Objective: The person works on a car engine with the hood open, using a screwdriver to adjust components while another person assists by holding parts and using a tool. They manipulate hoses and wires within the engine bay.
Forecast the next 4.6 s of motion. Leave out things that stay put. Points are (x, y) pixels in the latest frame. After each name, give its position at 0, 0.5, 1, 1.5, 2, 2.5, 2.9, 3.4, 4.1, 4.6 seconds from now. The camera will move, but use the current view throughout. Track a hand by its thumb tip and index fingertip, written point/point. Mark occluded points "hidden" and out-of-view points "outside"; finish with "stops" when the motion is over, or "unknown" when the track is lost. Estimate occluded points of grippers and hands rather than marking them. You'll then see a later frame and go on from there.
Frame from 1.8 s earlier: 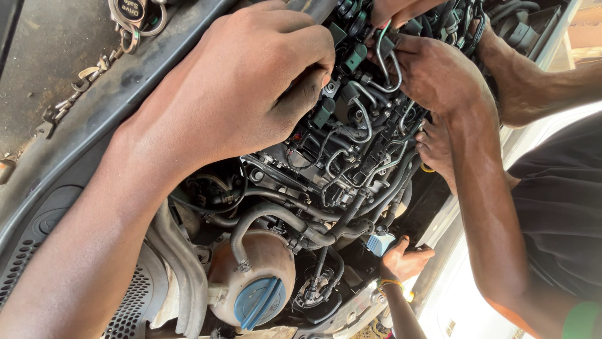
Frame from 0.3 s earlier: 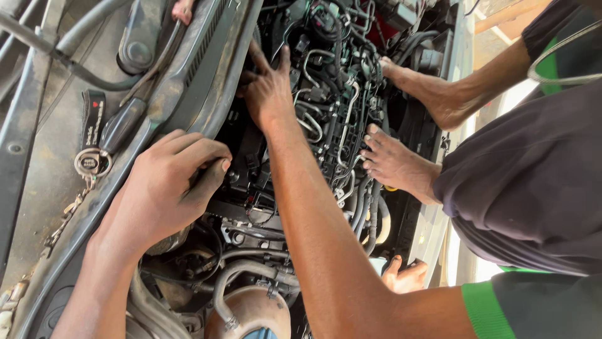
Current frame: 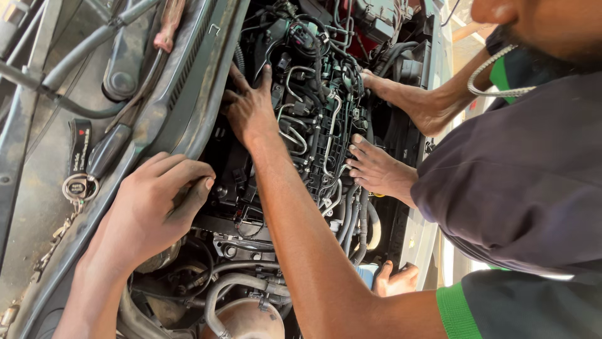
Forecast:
left hand: (207, 186)/(210, 174) (208, 187)/(208, 177) (201, 190)/(200, 182) (196, 201)/(193, 190) (196, 201)/(189, 196) (195, 199)/(185, 196) (195, 199)/(190, 194) (203, 195)/(199, 190) (206, 191)/(204, 187) (201, 192)/(199, 189)
right hand: (236, 117)/(219, 111) (233, 115)/(217, 102) (300, 114)/(285, 107) (324, 88)/(278, 108) (321, 104)/(296, 99) (319, 128)/(304, 131) (315, 132)/(302, 133) (330, 131)/(321, 134) (319, 137)/(306, 133) (384, 264)/(405, 267)

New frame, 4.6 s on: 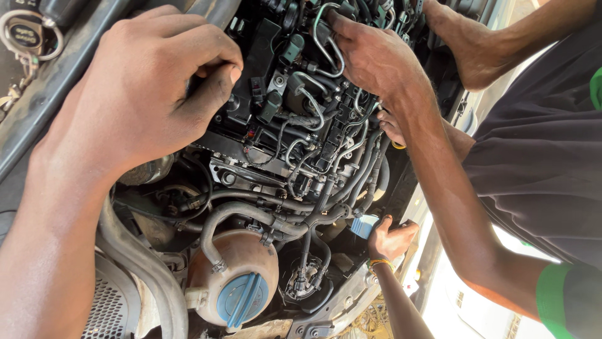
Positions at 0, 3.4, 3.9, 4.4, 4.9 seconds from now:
right hand: (389, 214)/(409, 221) (398, 224)/(412, 227) (396, 222)/(411, 227) stops

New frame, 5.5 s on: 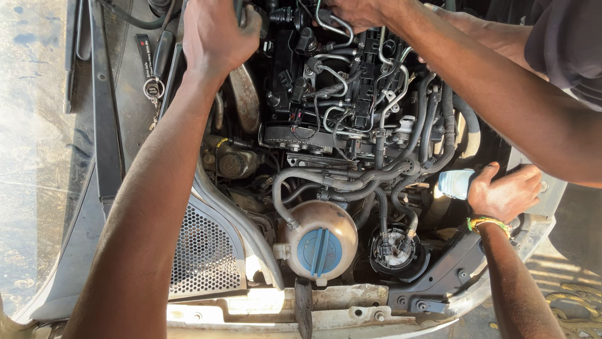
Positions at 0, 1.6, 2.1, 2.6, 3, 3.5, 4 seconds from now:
right hand: (494, 173)/(522, 170) (491, 175)/(516, 175) (501, 179)/(529, 176) (495, 182)/(518, 181) (488, 181)/(507, 182) (491, 185)/(510, 185) outside

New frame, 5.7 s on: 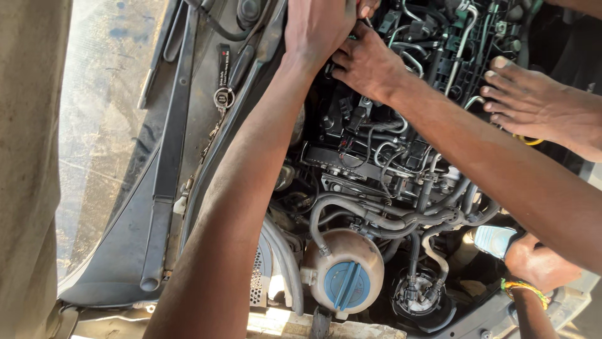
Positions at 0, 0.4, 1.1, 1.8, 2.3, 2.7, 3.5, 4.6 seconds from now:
red-handled screwdriver: hidden outside (339, 8) outside (372, 61) (373, 55) outside outside
right hand: (359, 76)/(342, 65) (336, 64)/(334, 59) (334, 62)/(333, 57) (391, 3)/outside (411, 46)/(404, 38) (395, 50)/(390, 44) (391, 34)/(396, 22) (379, 51)/(381, 29)

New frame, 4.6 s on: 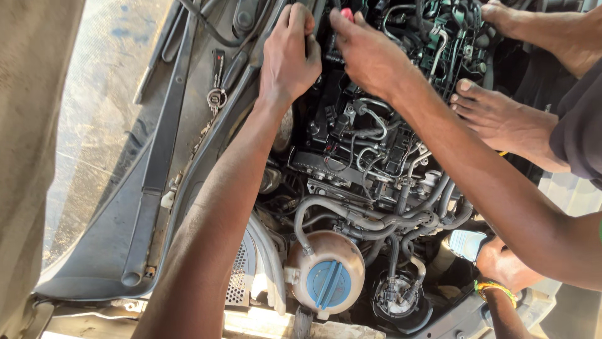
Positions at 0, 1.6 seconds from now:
left hand: (309, 39)/(305, 24) (339, 14)/(332, 10)
right hand: (357, 63)/(359, 43) (348, 39)/(359, 38)

